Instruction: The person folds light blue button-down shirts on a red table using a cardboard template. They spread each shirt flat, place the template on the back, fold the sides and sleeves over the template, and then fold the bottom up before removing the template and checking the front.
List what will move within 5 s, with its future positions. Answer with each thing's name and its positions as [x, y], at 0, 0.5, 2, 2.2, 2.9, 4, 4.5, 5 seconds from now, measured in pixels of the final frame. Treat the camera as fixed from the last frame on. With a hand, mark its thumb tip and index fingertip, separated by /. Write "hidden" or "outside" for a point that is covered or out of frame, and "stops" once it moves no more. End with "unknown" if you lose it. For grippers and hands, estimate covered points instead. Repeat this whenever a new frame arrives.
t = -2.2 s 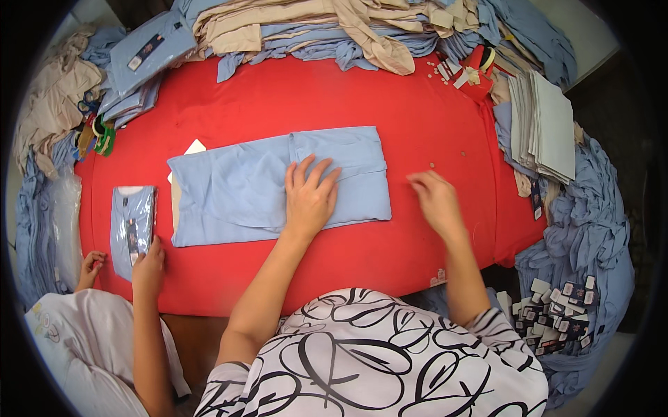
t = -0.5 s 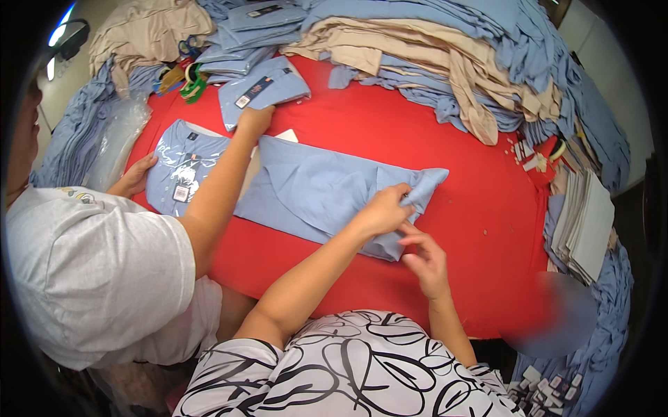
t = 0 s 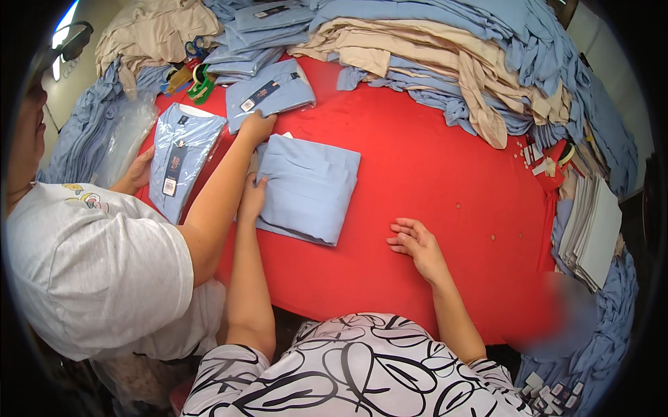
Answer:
light blue button-down shirt with hang tag: [308, 190] [371, 225] [394, 242] [395, 243] [392, 244] [392, 245] stops
left hand: [266, 177]/[258, 176] [325, 238]/[325, 240] [352, 291]/[352, 280] [345, 292]/[347, 280] [340, 296]/[333, 282] [348, 266]/[348, 267] [344, 299]/[342, 263] [343, 276]/[350, 250]
right hand: [402, 233]/[398, 223] [425, 200]/[439, 175] [422, 292]/[429, 292] [419, 295]/[425, 295] [417, 291]/[424, 296] [431, 284]/[433, 289] [419, 296]/[427, 297] [367, 260]/[383, 237]

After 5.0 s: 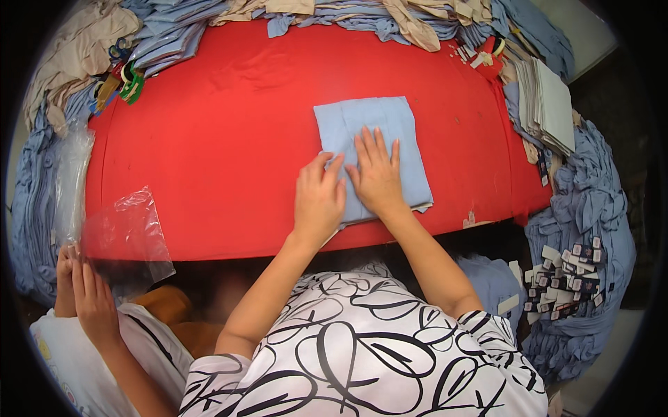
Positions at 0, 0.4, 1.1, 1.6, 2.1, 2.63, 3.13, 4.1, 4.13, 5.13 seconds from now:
light blue button-down shirt with hang tag: [376, 156] [376, 156] [376, 156] [371, 155] [345, 138] [313, 174] stops
left hand: [340, 187]/[339, 155] [376, 206]/[379, 178] [360, 161]/[353, 136] [340, 200]/[327, 201] [240, 126]/[249, 122] [270, 114]/[262, 118] [279, 175]/[267, 179] [263, 119]/[260, 120] [263, 119]/[258, 119] [312, 104]/[299, 101]
right hand: [355, 167]/[363, 139] [363, 138]/[367, 118] [395, 215]/[390, 186] [418, 212]/[406, 202] [395, 81]/[378, 73] [324, 115]/[325, 107] [281, 123]/[287, 112] [351, 119]/[358, 108] [349, 119]/[356, 108] [356, 115]/[359, 104]

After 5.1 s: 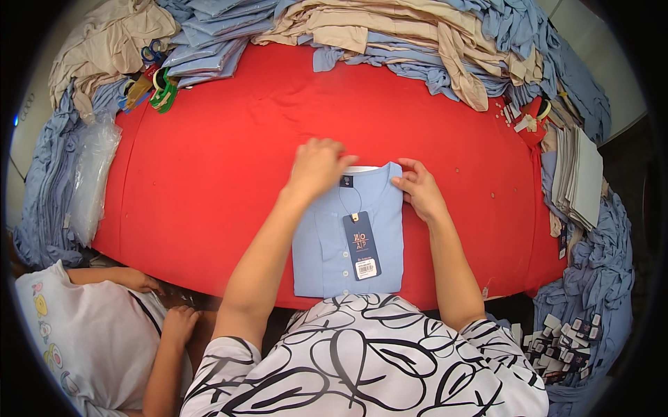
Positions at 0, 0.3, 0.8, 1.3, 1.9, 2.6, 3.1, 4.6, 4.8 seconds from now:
light blue button-down shirt with hang tag: [348, 229] [352, 231] [345, 235] [342, 235] [339, 239] [179, 229] [168, 198] [152, 237] [152, 237]
light blue button-down shirt with hang tag: hidden hidden hidden hidden hidden outside outside [327, 232] [313, 233]
left hand: [354, 163]/[340, 155] [398, 173]/[386, 170] [385, 177]/[377, 166] [304, 174]/[295, 169] [305, 166]/[303, 172] [173, 168]/[174, 164] [159, 165]/[157, 159] [353, 278]/[339, 277] [397, 288]/[381, 280]
right hand: [396, 179]/[400, 164] [398, 194]/[396, 175] [380, 232]/[392, 205] [372, 237]/[377, 216] [384, 179]/[382, 167] [220, 183]/[216, 174] outside [408, 261]/[420, 257] [393, 251]/[399, 249]

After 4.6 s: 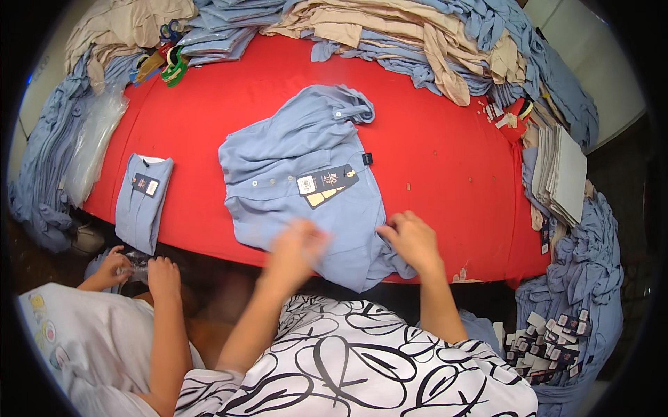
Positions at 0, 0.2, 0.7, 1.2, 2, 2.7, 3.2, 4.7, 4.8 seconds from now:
light blue button-down shirt with hang tag: [305, 188] [293, 188] [361, 244] outside [339, 170] [342, 177] [337, 165] [344, 179] [344, 179]
left hand: [327, 238]/[314, 238] [371, 257]/[356, 248] [149, 246]/[155, 234] unknown
right hand: [382, 230]/[395, 229] [369, 219]/[375, 220] [539, 200]/[526, 190] unknown

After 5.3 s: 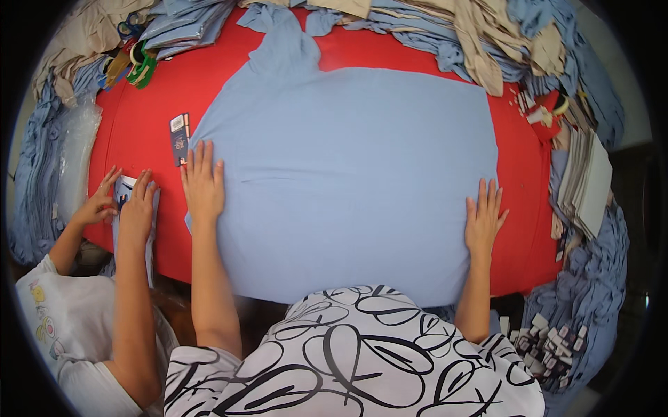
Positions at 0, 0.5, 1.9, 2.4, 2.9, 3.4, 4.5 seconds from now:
tan and white cardboard template: hidden [598, 185] [598, 185] [598, 185] [594, 177] [238, 190] [231, 189]
left hand: [220, 165]/[210, 144] [229, 210]/[218, 189] [224, 218]/[211, 197] [217, 230]/[205, 208] [215, 174]/[207, 156] [198, 226]/[189, 219] [265, 185]/[236, 161]
right hand: [471, 196]/[483, 178] [484, 237]/[498, 225] [507, 254]/[525, 249] [578, 182]/[594, 190] [600, 173]/[603, 167] [308, 134]/[297, 122] [287, 133]/[274, 125]

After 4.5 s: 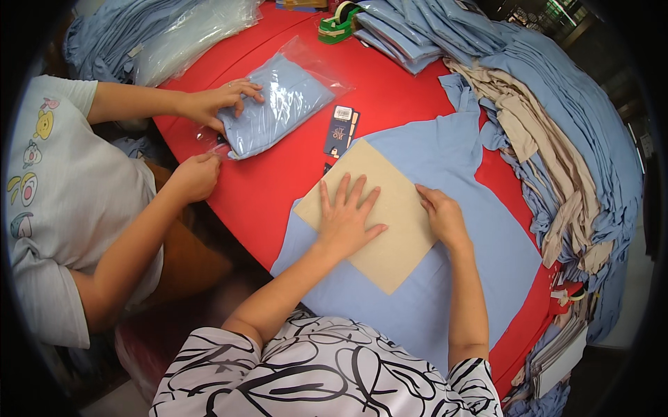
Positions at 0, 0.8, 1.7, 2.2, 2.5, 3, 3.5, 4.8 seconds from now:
light blue button-down shirt with hang tag: [423, 261] [408, 277] [403, 282] [399, 276] [402, 281] stops
tan and white cardboard template: [368, 214] [339, 194] stops
left hand: [383, 227]/[378, 190] [359, 218]/[364, 187] [347, 208]/[345, 207] [333, 230]/[345, 216] [340, 231]/[347, 218] [339, 230]/[345, 216] [343, 230]/[346, 214] [352, 210]/[343, 198]
right hand: [426, 202]/[420, 188] [380, 180]/[386, 157] [487, 358]/[494, 355] [495, 310]/[507, 305] [398, 274]/[412, 258] [391, 362]/[388, 352] [395, 357]/[402, 353] [317, 319]/[314, 313]

